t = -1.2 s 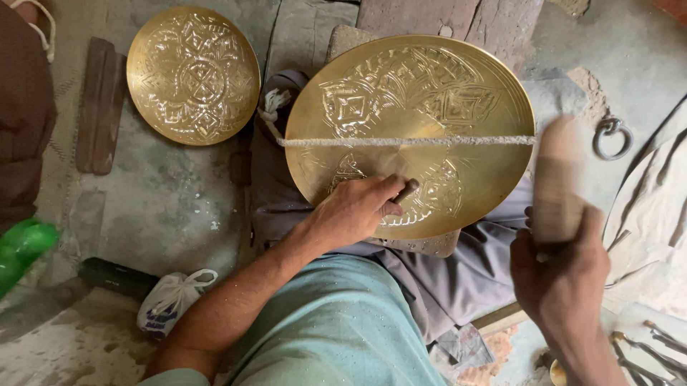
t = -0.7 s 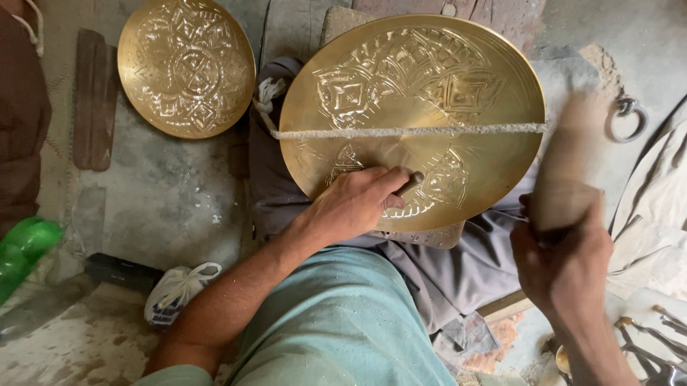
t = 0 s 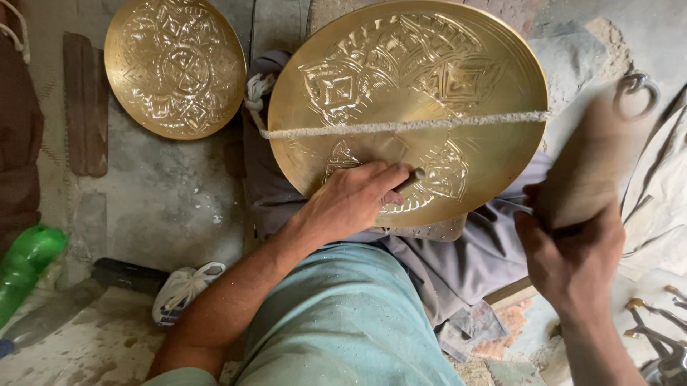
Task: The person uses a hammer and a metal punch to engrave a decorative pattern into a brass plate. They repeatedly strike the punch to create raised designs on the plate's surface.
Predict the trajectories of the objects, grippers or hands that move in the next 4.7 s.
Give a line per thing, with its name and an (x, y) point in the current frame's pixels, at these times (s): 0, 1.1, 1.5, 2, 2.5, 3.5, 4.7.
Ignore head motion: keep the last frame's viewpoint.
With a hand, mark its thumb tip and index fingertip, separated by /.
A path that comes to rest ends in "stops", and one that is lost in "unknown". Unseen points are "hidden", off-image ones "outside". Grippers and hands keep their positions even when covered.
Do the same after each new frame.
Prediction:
wooden mallet: (590, 172) (552, 193) (481, 187) (482, 177) (491, 177) (499, 190) (529, 203)
metal punch: (411, 179) (382, 182) (384, 181) (386, 181) (385, 182) (385, 185) (391, 189)
left hand: (395, 192)/(408, 173) (385, 196)/(387, 177) (391, 200)/(385, 178) (386, 200)/(387, 176) (385, 201)/(387, 177) (384, 202)/(387, 180) (383, 207)/(392, 182)
right hand: (527, 211)/(554, 181) (548, 216)/(576, 189) (536, 214)/(532, 179) (522, 203)/(530, 167) (528, 210)/(531, 172) (495, 215)/(527, 185) (516, 241)/(539, 211)

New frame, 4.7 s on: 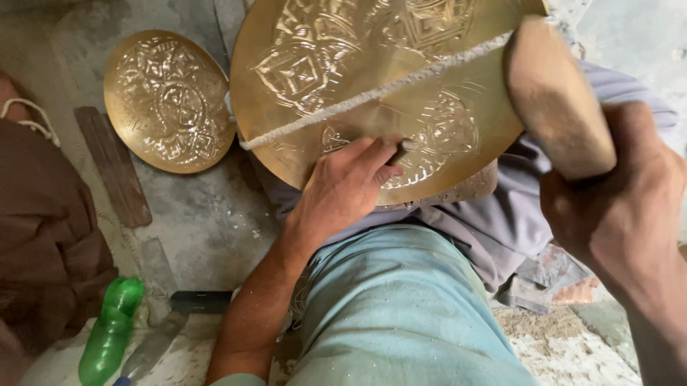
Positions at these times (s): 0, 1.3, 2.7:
wooden mallet: (567, 113) (496, 130) (591, 120)
metal punch: (400, 150) (386, 152) (392, 158)
right hand: (562, 163)/(583, 118) (563, 138)/(549, 105) (557, 147)/(553, 128)

